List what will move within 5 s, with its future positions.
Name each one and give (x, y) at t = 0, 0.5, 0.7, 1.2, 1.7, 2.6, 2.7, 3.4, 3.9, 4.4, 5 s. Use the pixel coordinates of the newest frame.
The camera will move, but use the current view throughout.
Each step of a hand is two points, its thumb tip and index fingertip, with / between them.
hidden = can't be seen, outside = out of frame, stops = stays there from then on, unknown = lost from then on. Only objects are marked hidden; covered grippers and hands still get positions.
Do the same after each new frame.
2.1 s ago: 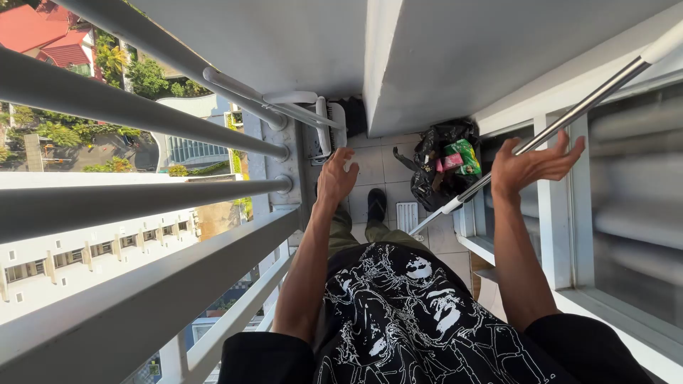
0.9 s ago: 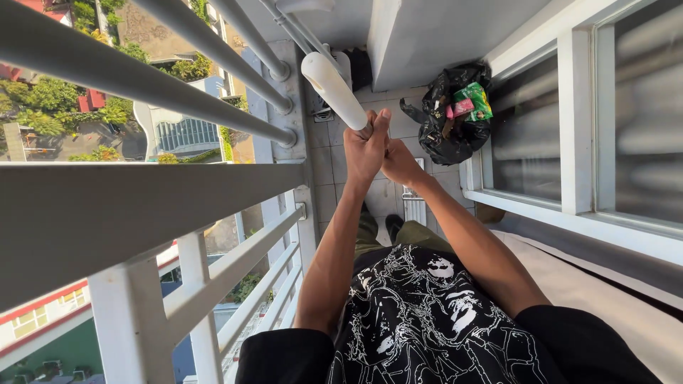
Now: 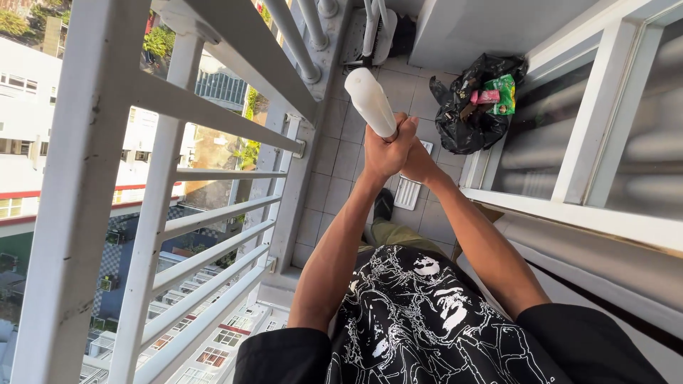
white flat mop with metal pole: (391, 137) (384, 173) (401, 172) (493, 193) (470, 226) (398, 161) (398, 150) (393, 156) (382, 140) (381, 162) (367, 254)
left hand: (414, 119)/(398, 141) (412, 173)/(399, 185) (430, 170)/(422, 173) (512, 174)/(514, 161) (496, 192)/(501, 175) (426, 176)/(415, 174) (423, 165)/(413, 168) (419, 177)/(410, 184) (404, 159)/(399, 164) (415, 178)/(408, 184) (415, 211)/(402, 212)
right hand: (383, 153)/(379, 143) (382, 179)/(374, 168) (407, 184)/(394, 165) (514, 204)/(493, 188) (467, 260)/(464, 248) (404, 225)/(395, 238) (405, 216)/(394, 228) (408, 236)/(384, 234) (390, 216)/(373, 217) (406, 233)/(382, 234) (458, 230)/(406, 238)

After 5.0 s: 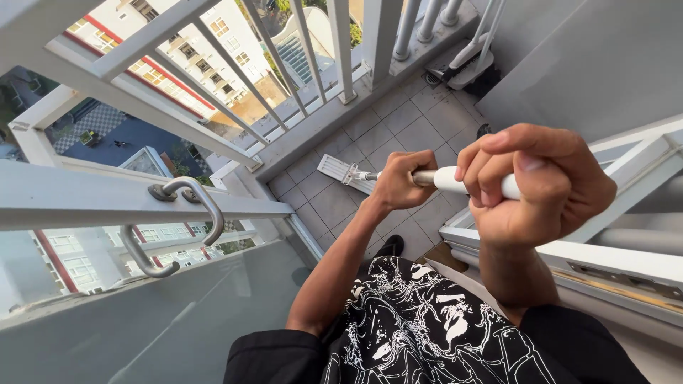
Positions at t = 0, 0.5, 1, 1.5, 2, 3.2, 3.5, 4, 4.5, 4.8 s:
white flat mop with metal pole: (400, 178) (291, 153) (284, 124) (315, 78) (389, 42) outside (437, 3) (460, 19) (447, 24) (444, 21)
left hand: (435, 182)/(424, 178) (313, 147)/(307, 155) (313, 127)/(308, 135) (327, 108)/(346, 82) (386, 82)/(399, 68) (441, 7)/(442, 5) (449, 17)/(449, 17) (461, 55)/(445, 46) (459, 53)/(452, 47) (441, 54)/(430, 51)
right hand: (535, 154)/(502, 137) (307, 64)/(284, 58) (280, 30)/(245, 54) outside outside outside outside outside outside outside

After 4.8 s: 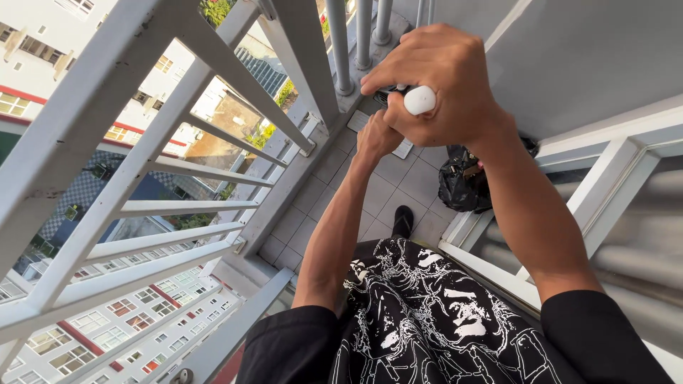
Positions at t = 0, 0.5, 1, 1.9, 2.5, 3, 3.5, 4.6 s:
white flat mop with metal pole: (403, 113) (372, 159) (303, 201) (367, 151) (398, 145) (401, 160) (399, 151) (417, 157)
left hand: (407, 124)/(395, 118) (375, 162)/(377, 166) (320, 198)/(323, 201) (378, 154)/(392, 145) (411, 135)/(419, 134) (415, 146)/(417, 150) (402, 181)/(354, 174) (418, 146)/(414, 141)
right hand: (396, 96)/(379, 91) (433, 86)/(398, 81) (318, 143)/(292, 149) (401, 111)/(363, 122) (385, 157)/(355, 160) (388, 196)/(348, 199) (402, 181)/(368, 179) (424, 169)/(403, 161)

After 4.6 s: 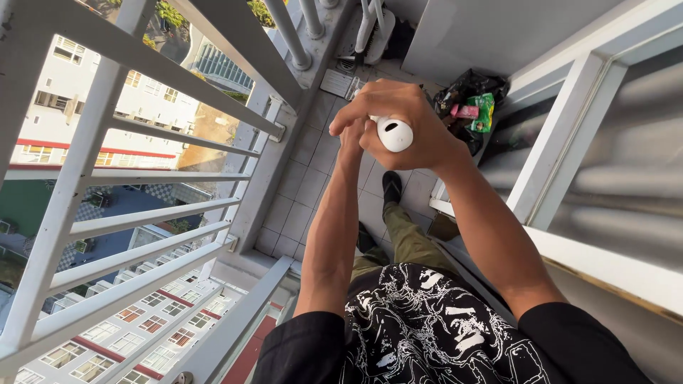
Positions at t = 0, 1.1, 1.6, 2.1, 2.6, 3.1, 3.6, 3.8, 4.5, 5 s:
white flat mop with metal pole: (376, 117) (380, 162) (388, 191) (363, 226) (346, 254) (339, 297) (385, 352) (410, 363) (483, 377) (442, 362)
left hand: (380, 105)/(376, 102) (387, 159)/(381, 155) (399, 178)/(398, 176) (375, 201)/(377, 201) (370, 217)/(360, 210) (365, 243)/(343, 225) (393, 284)/(382, 274) (415, 297)/(407, 291) (476, 324)/(469, 314) (440, 326)/(435, 317)
right hand: (370, 129)/(344, 128) (390, 88)/(363, 79) (406, 167)/(372, 167) (354, 237)/(318, 254) (305, 315)/(296, 347) outside outside outside outside outside

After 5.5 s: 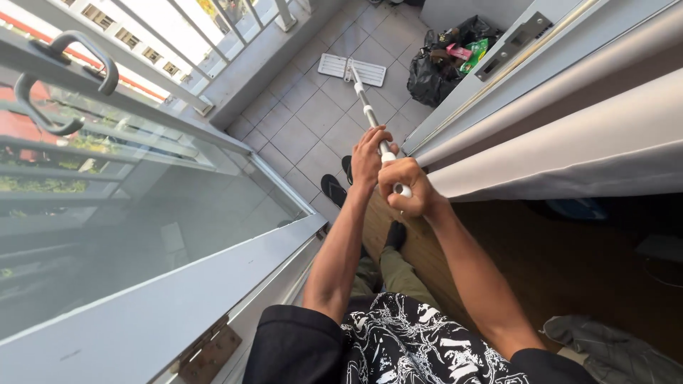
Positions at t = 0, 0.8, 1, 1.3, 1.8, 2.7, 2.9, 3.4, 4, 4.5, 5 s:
white flat mop with metal pole: (375, 126) (348, 116) (353, 114) (359, 127) (357, 141) (355, 114) (359, 118) (355, 127) (356, 104) (366, 120) (366, 130)
left hand: (395, 145)/(390, 139) (369, 140)/(360, 125) (377, 139)/(366, 129) (387, 143)/(378, 148) (383, 153)/(375, 163) (384, 136)/(372, 137) (392, 134)/(376, 139) (402, 135)/(390, 140) (383, 120)/(375, 126) (389, 137)/(380, 142) (389, 137)/(390, 143)
right hand: (394, 199)/(394, 197) (353, 187)/(341, 178) (360, 176)/(361, 178) (372, 189)/(376, 194) (371, 223)/(371, 221) (367, 169)/(369, 183) (374, 161)/(377, 179) (373, 172)/(375, 170) (351, 143)/(358, 149) (359, 164)/(363, 167) (362, 157)/(366, 152)

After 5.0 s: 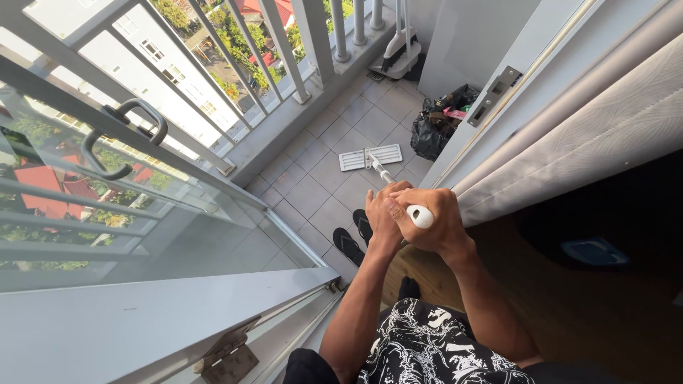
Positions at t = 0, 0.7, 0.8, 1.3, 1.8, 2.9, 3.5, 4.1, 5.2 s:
white flat mop with metal pole: (391, 182) (379, 164) (380, 164) (384, 175) (383, 169) (372, 173) (373, 178) (372, 179) (383, 183)
left hand: (411, 190)/(411, 195) (398, 184)/(388, 176) (398, 185)/(388, 177) (396, 184)/(402, 195) (404, 188)/(401, 186) (398, 193)/(390, 198) (399, 199)/(395, 200) (404, 191)/(396, 200) (410, 209)/(406, 205)
right hand: (389, 202)/(392, 199) (374, 201)/(366, 193) (378, 204)/(371, 192) (396, 214)/(389, 209) (398, 211)/(381, 200) (382, 221)/(377, 209) (388, 224)/(381, 211) (387, 221)/(381, 209) (393, 242)/(399, 217)

